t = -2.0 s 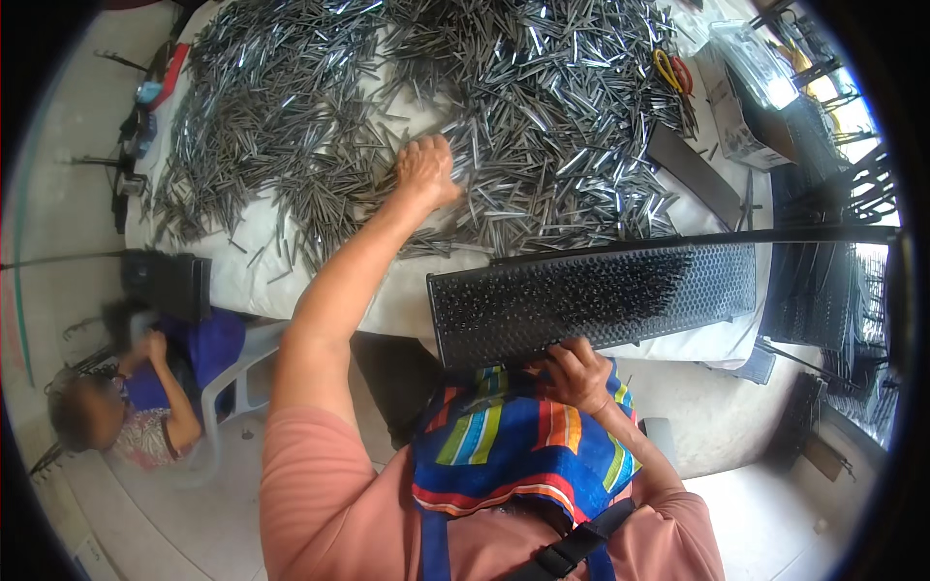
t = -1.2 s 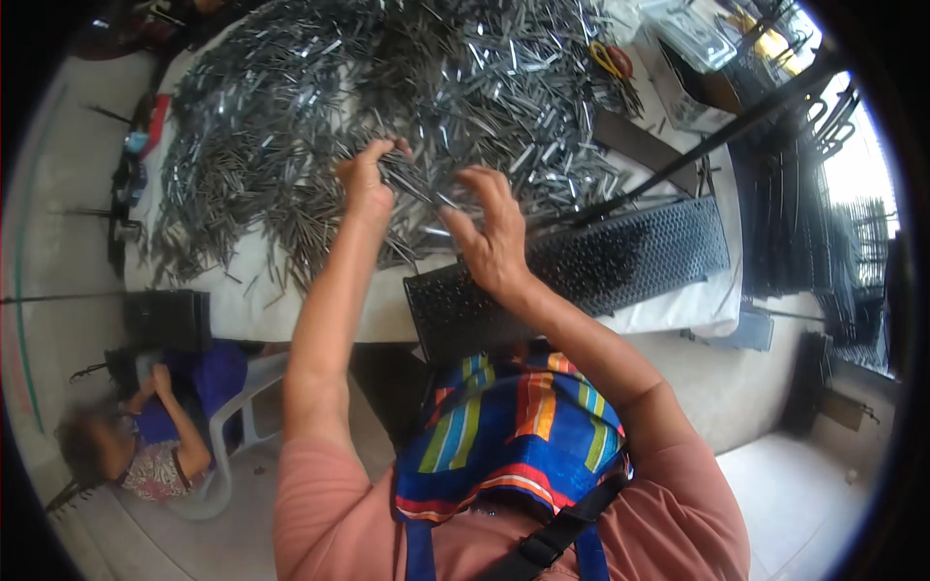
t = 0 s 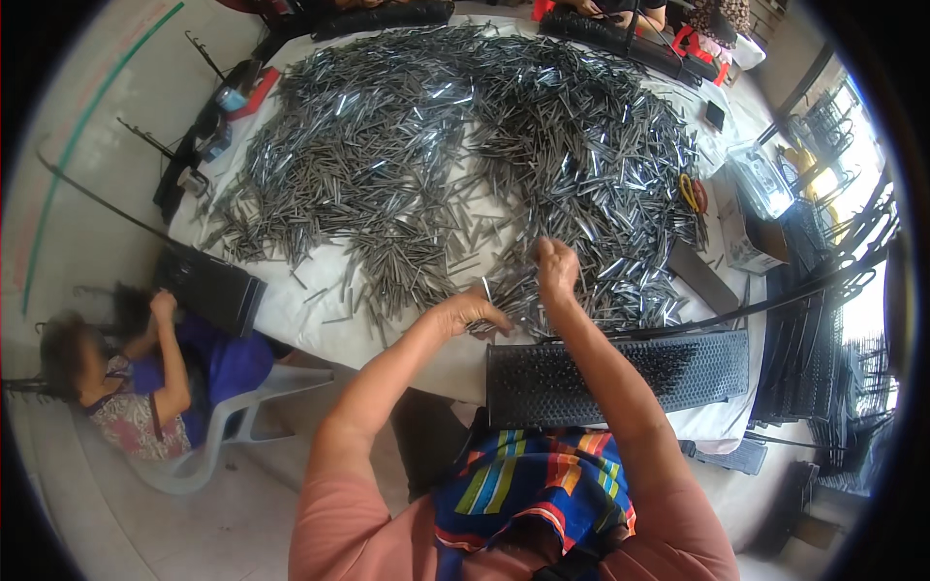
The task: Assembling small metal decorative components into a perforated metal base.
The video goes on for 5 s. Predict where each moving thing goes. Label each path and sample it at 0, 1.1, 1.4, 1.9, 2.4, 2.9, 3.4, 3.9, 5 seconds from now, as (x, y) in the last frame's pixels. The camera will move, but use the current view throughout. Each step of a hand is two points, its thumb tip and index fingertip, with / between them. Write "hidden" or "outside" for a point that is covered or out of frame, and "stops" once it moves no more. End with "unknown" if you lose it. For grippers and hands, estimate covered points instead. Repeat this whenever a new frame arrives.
bundle of thin metal rods: (485, 322) (456, 278) (516, 317) (527, 403) (548, 477) (554, 458) (530, 458) (495, 436) (488, 430)
left hand: (509, 327)/(513, 317) (458, 259)/(457, 251) (506, 290)/(509, 279) (545, 424)/(549, 399) (566, 497)/(573, 471) (564, 478)/(568, 467) (540, 487)/(547, 474) (515, 444)/(513, 433) (511, 435)/(507, 422)
right hand: (534, 244)/(532, 254) (525, 374)/(528, 359) (541, 289)/(535, 276) (530, 375)/(502, 359) (553, 471)/(541, 460) (564, 447)/(565, 439) (582, 399)/(587, 388) (521, 387)/(526, 384) (515, 384)/(521, 382)

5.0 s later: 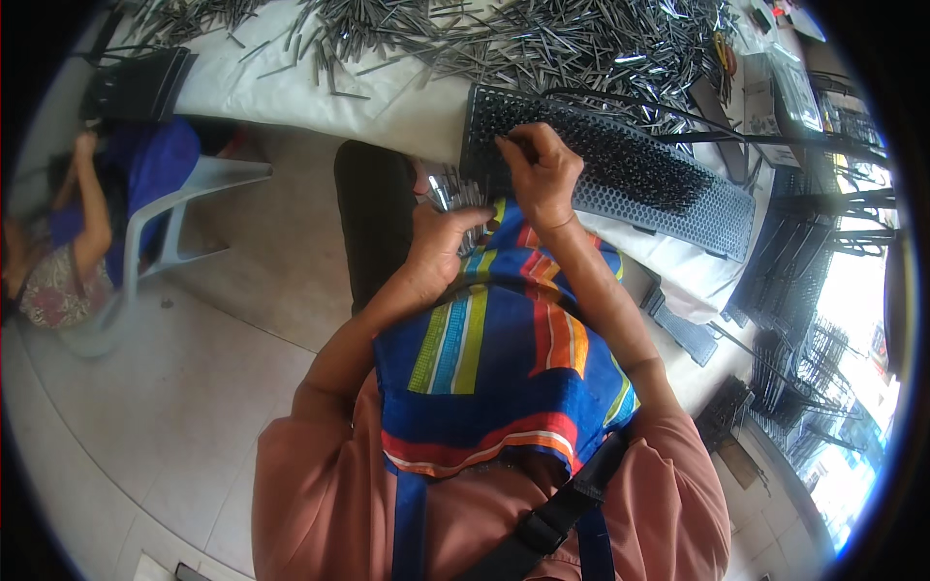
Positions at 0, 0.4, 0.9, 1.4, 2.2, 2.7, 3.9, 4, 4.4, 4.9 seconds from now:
bundle of thin metal rods: (458, 202) (457, 199) (456, 200) (465, 202) (464, 203) (471, 203) (477, 201) (477, 203) (486, 210) (486, 205)
left hand: (489, 212)/(485, 195) (484, 210)/(482, 196) (487, 209)/(482, 197) (493, 214)/(492, 200) (496, 214)/(493, 205) (503, 217)/(497, 202) (512, 219)/(514, 205) (510, 219)/(511, 205) (510, 230)/(509, 211) (513, 227)/(513, 208)
right hand: (505, 140)/(513, 138) (490, 154)/(495, 143) (522, 147)/(530, 144) (508, 154)/(509, 145) (516, 148)/(521, 140) (542, 154)/(548, 150) (523, 201)/(523, 197) (526, 197)/(526, 193) (555, 158)/(562, 153) (537, 171)/(542, 161)

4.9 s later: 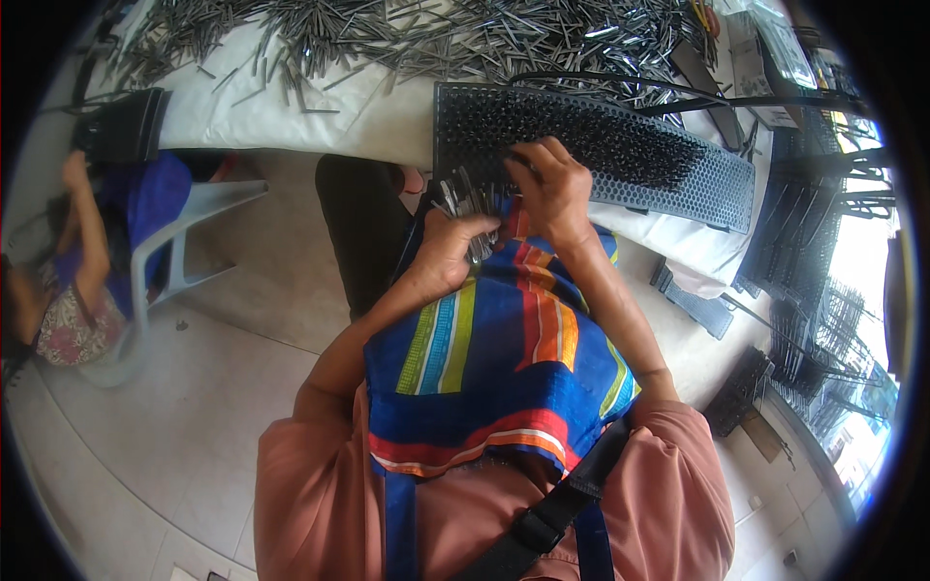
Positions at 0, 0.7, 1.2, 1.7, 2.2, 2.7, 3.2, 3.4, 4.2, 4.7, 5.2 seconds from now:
bundle of thin metal rods: (466, 203) (470, 202) (470, 198) (476, 197) (473, 196) (477, 195) (475, 192) (486, 197) (483, 211) (488, 202) (490, 201)
left hand: (496, 223)/(494, 203) (498, 215)/(496, 204) (503, 213)/(504, 201) (504, 213)/(501, 199) (503, 212)/(500, 198) (509, 210)/(511, 199) (507, 205)/(505, 194) (517, 210)/(516, 198) (508, 227)/(511, 218) (513, 219)/(513, 213) (515, 217)/(518, 207)
right hand: (512, 163)/(515, 153) (523, 144)/(528, 138) (506, 196)/(508, 185) (529, 152)/(531, 139) (545, 157)/(553, 150) (519, 193)/(524, 185) (550, 160)/(556, 154) (522, 189)/(522, 179) (563, 161)/(571, 149) (560, 146)/(565, 139) (553, 149)/(555, 140)

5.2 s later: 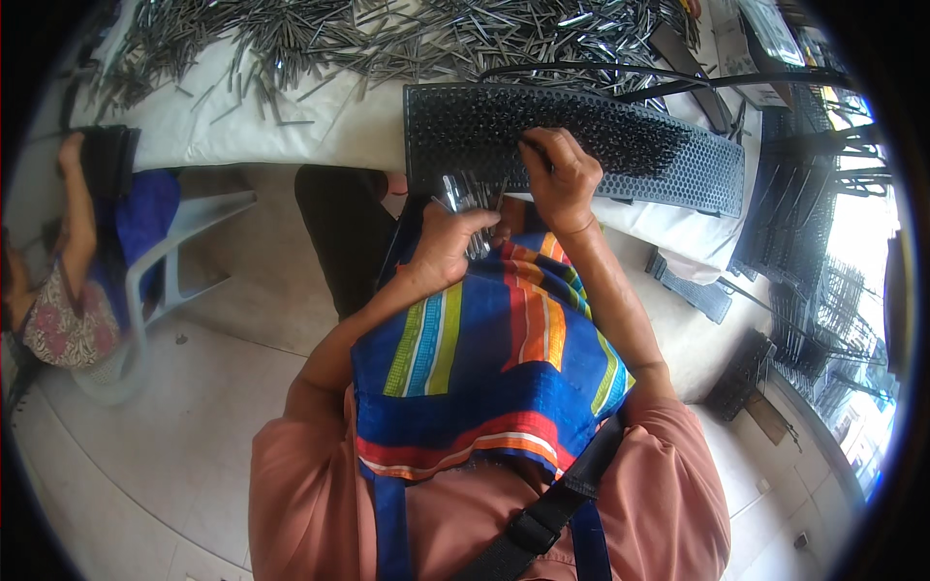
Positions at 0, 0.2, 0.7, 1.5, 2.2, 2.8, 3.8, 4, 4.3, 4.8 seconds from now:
bundle of thin metal rods: (468, 200) (468, 201) (467, 199) (476, 236) (464, 210) (470, 205) (471, 202) (453, 207) (432, 216) (430, 241)
left hand: (495, 215)/(497, 205) (494, 214)/(497, 203) (494, 215)/(497, 202) (492, 259)/(496, 253) (489, 223)/(491, 218) (496, 219)/(496, 210) (499, 216)/(501, 209) (482, 219)/(484, 212) (462, 223)/(463, 213) (452, 259)/(450, 243)
right hand: (528, 143)/(528, 135) (529, 144)/(531, 136) (520, 159)/(519, 146) (542, 142)/(548, 139) (532, 150)/(537, 143) (554, 157)/(561, 148) (502, 204)/(503, 200) (501, 201)/(503, 197) (471, 199)/(475, 194) (449, 147)/(456, 138)

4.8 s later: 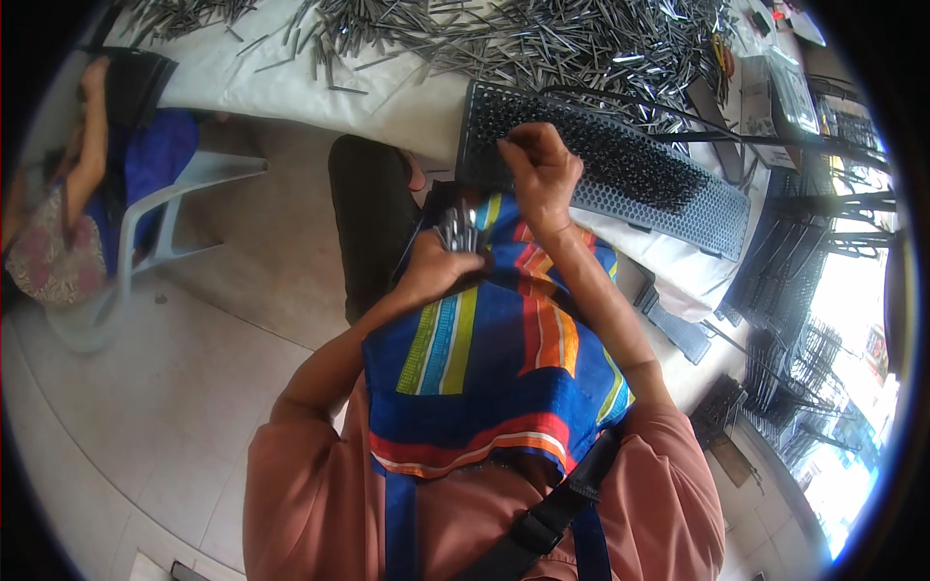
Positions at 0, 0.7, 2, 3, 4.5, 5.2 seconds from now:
bundle of thin metal rods: (459, 234) (443, 207) (447, 222) (453, 197) (469, 196) (505, 242)
left hand: (478, 254)/(478, 240) (472, 217)/(473, 208) (478, 247)/(480, 240) (483, 205)/(486, 194) (504, 216)/(502, 196) (525, 267)/(525, 240)
right hand: (501, 146)/(510, 139) (481, 181)/(483, 168) (484, 155)/(485, 146) (498, 157)/(494, 146) (504, 201)/(505, 186) (524, 216)/(509, 191)

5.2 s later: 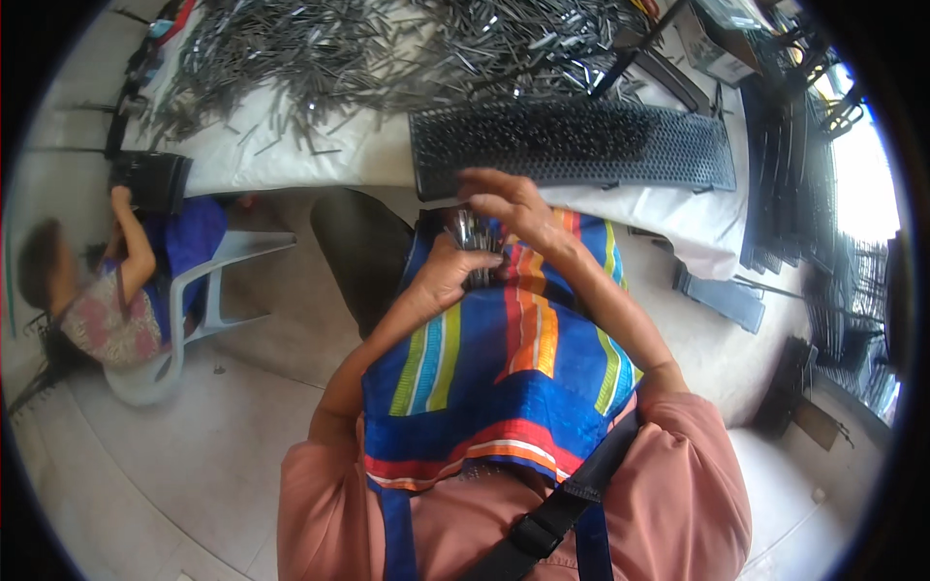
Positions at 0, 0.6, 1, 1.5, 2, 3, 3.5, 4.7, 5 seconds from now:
bundle of thin metal rods: (475, 237) (474, 223) (455, 220) (435, 239) (447, 215) (449, 208) (448, 210) (443, 210) (451, 208)
left hand: (499, 255)/(496, 231) (501, 239)/(500, 228) (482, 229)/(481, 219) (462, 251)/(461, 245) (468, 225)/(469, 213) (475, 217)/(476, 205) stops
right hand: (477, 206)/(464, 190) (501, 227)/(504, 223) (496, 214)/(499, 212) (477, 154)/(478, 147) (464, 163)/(457, 154) (474, 193)/(474, 184) (486, 151)/(489, 146) (496, 160)/(499, 158) (481, 152)/(482, 145)

